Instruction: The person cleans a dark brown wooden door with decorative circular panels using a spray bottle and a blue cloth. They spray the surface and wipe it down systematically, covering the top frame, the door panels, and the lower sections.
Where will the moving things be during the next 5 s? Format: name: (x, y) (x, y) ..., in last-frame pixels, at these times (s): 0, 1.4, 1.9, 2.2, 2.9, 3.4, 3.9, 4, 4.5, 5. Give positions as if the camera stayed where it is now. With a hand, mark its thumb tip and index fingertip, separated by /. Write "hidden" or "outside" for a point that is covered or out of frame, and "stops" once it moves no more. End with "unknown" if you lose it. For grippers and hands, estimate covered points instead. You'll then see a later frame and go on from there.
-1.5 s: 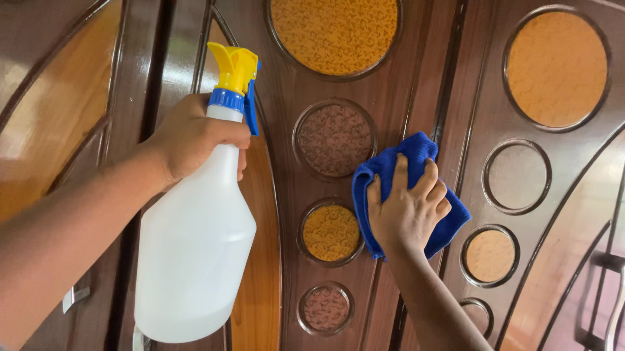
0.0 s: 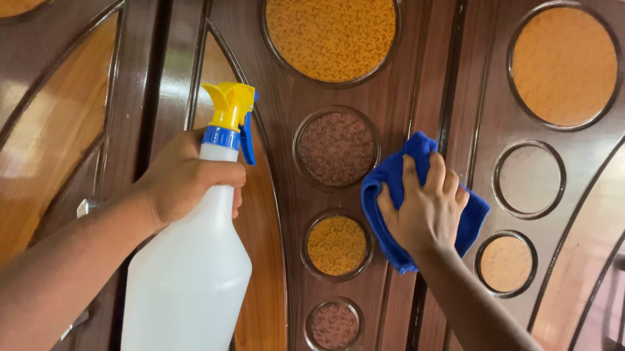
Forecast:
white spray bottle with yellow and blue trigger: (197, 244) (214, 276) (199, 283) (204, 286) (223, 291) (223, 289) (230, 273) (231, 273) (227, 285) (205, 315)
blue cloth: (420, 200) (435, 262) (431, 301) (427, 320) (424, 340) outside (409, 348) (408, 347) (418, 319) outside
left hand: (240, 177)/(238, 169) (251, 211)/(247, 217) (237, 226)/(234, 229) (243, 231)/(240, 230) (266, 241)/(265, 218) (254, 243)/(257, 197) (261, 232)/(268, 194) (264, 232)/(270, 197) (260, 248)/(264, 204) (238, 271)/(245, 227)
right hand: (383, 189)/(409, 158) (406, 248)/(423, 220) (401, 285)/(422, 258) (397, 304)/(419, 277) (394, 329)/(419, 298) (387, 348)/(415, 315) (384, 342)/(407, 310) (383, 341)/(406, 308) (394, 300)/(422, 269) (376, 350)/(406, 323)

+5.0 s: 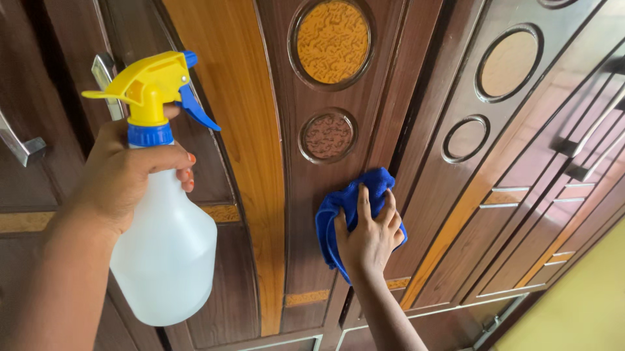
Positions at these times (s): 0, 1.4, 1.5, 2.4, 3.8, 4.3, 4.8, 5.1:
white spray bottle with yellow and blue trigger: (160, 205) (213, 230) (215, 228) (218, 229) (219, 245) (229, 246) (235, 253) (235, 255)
blue cloth: (358, 220) (344, 226) (345, 225) (337, 242) (344, 247) (340, 262) (343, 269) (345, 271)
left hand: (181, 156)/(180, 112) (229, 187)/(223, 147) (231, 187)/(229, 149) (239, 193)/(236, 180) (240, 214)/(235, 207) (249, 216)/(244, 203) (254, 223)/(249, 214) (252, 226)/(249, 221)
right hand: (339, 212)/(364, 186) (347, 213)/(357, 189) (346, 212)/(354, 188) (342, 232)/(348, 209) (355, 227)/(363, 228) (351, 239)/(364, 239) (352, 246)/(362, 250) (354, 247)/(364, 252)

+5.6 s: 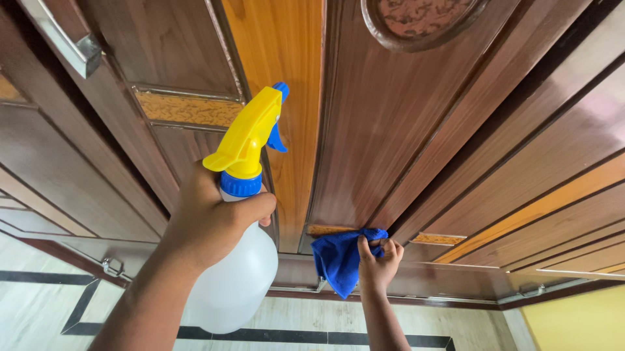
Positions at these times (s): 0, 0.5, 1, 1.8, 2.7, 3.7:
white spray bottle with yellow and blue trigger: (235, 229) (237, 241) (227, 249) (229, 246) (224, 254) (235, 269)
blue cloth: (347, 258) (337, 269) (333, 280) (337, 273) (335, 276) (344, 283)
left hand: (267, 200)/(264, 193) (268, 211)/(263, 210) (259, 218)/(254, 214) (264, 218)/(257, 215) (257, 225)/(248, 224) (263, 243)/(257, 242)
right hand: (363, 237)/(371, 248) (352, 250)/(358, 260) (352, 263)/(354, 263) (354, 250)/(363, 259) (348, 254)/(357, 258) (362, 268)/(369, 262)

